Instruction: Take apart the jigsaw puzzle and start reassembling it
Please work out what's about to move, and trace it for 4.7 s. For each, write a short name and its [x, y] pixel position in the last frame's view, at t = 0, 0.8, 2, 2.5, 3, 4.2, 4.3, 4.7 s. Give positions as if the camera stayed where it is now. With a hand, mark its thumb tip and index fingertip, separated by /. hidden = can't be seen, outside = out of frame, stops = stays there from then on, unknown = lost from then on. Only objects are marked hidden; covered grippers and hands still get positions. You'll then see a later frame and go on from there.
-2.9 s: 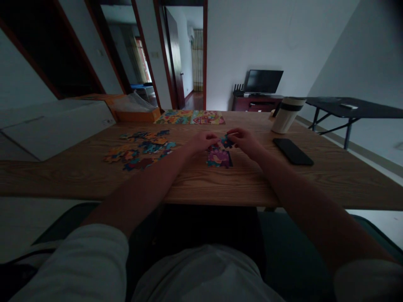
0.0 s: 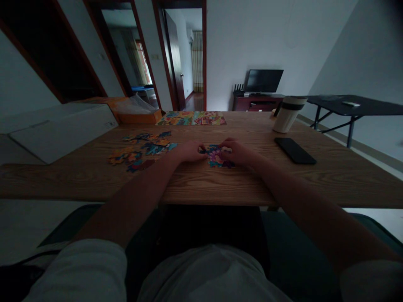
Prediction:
green and blue puzzle piece: hidden hidden hidden hidden hidden [117, 143] [116, 143] [101, 148]
left hand: [209, 157]/[206, 152] [210, 157]/[210, 154] [174, 136]/[175, 130] [144, 158]/[142, 156] [131, 155]/[127, 153] [124, 148]/[119, 145] [123, 149]/[119, 146] [112, 147]/[110, 149]
right hand: [219, 154]/[216, 150] [213, 160]/[209, 158] [239, 134]/[237, 133] [237, 139]/[235, 139] [237, 141]/[235, 141] stops

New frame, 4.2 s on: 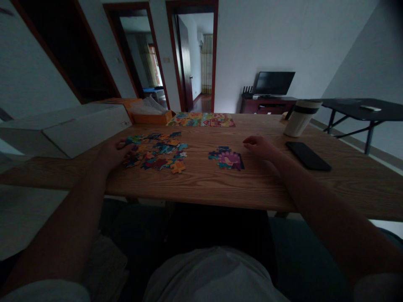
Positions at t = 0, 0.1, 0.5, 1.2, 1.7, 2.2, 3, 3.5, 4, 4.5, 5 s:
green and blue puzzle piece: [133, 141] [132, 141] [118, 144] hidden hidden hidden hidden [121, 154] stops
orange and blue double-sided puzzle piece: [178, 167] [178, 167] [178, 167] [178, 167] [178, 167] [178, 167] [178, 167] [176, 162] [188, 157] [189, 171] [189, 171]
left hand: [138, 146]/[133, 143] [137, 146]/[132, 144] [127, 145]/[125, 146] [148, 151]/[143, 145] [141, 150]/[139, 139] [134, 149]/[136, 147] [152, 157]/[156, 152] [181, 164]/[185, 157] [188, 155]/[190, 152] [175, 141]/[175, 139] [178, 144]/[179, 140]

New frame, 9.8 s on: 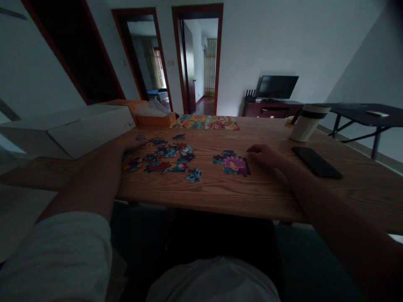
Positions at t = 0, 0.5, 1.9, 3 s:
multicolored puzzle piece: [142, 138] hidden [181, 132] hidden

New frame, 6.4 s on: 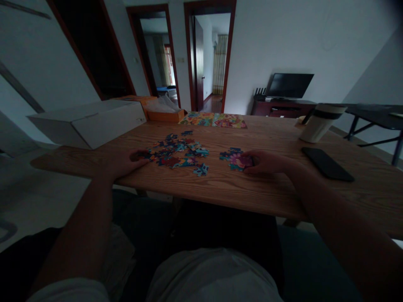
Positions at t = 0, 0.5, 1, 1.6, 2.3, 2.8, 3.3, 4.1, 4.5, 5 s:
left hand: [150, 159]/[149, 154] [162, 152]/[161, 144] unknown
right hand: [245, 172]/[237, 161] [245, 172]/[238, 161] [246, 173]/[239, 161] [246, 172]/[239, 161] [247, 172]/[240, 162] [247, 173]/[240, 161] [255, 153]/[249, 148] [253, 155]/[249, 151] [246, 162]/[244, 151] [247, 170]/[240, 158]

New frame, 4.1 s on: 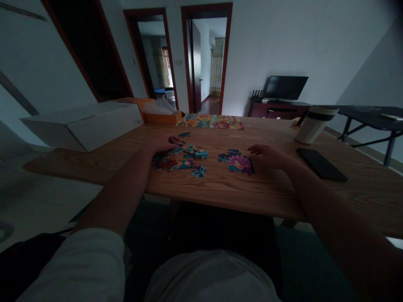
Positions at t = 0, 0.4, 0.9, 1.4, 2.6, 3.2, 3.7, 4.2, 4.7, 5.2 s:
green and orange striped puzzle piece: hidden hidden [178, 159] [180, 147] [235, 145] [235, 145] [213, 136] [213, 138] [233, 152] [205, 125]
left hand: [179, 146]/[179, 142] [183, 150]/[182, 145] [179, 171]/[188, 161] [185, 155]/[189, 146] [235, 153]/[236, 151] [235, 153]/[236, 149] [218, 125]/[215, 130] [219, 129]/[215, 129] [233, 162]/[231, 162] [206, 117]/[204, 121]
right hand: [250, 156]/[246, 153] [243, 163]/[242, 153] [244, 172]/[238, 160] [243, 159]/[241, 154] [241, 149]/[242, 155] [241, 146]/[245, 153] [247, 144]/[249, 151] [250, 143]/[251, 143] [239, 153]/[244, 151] [244, 151]/[244, 154]

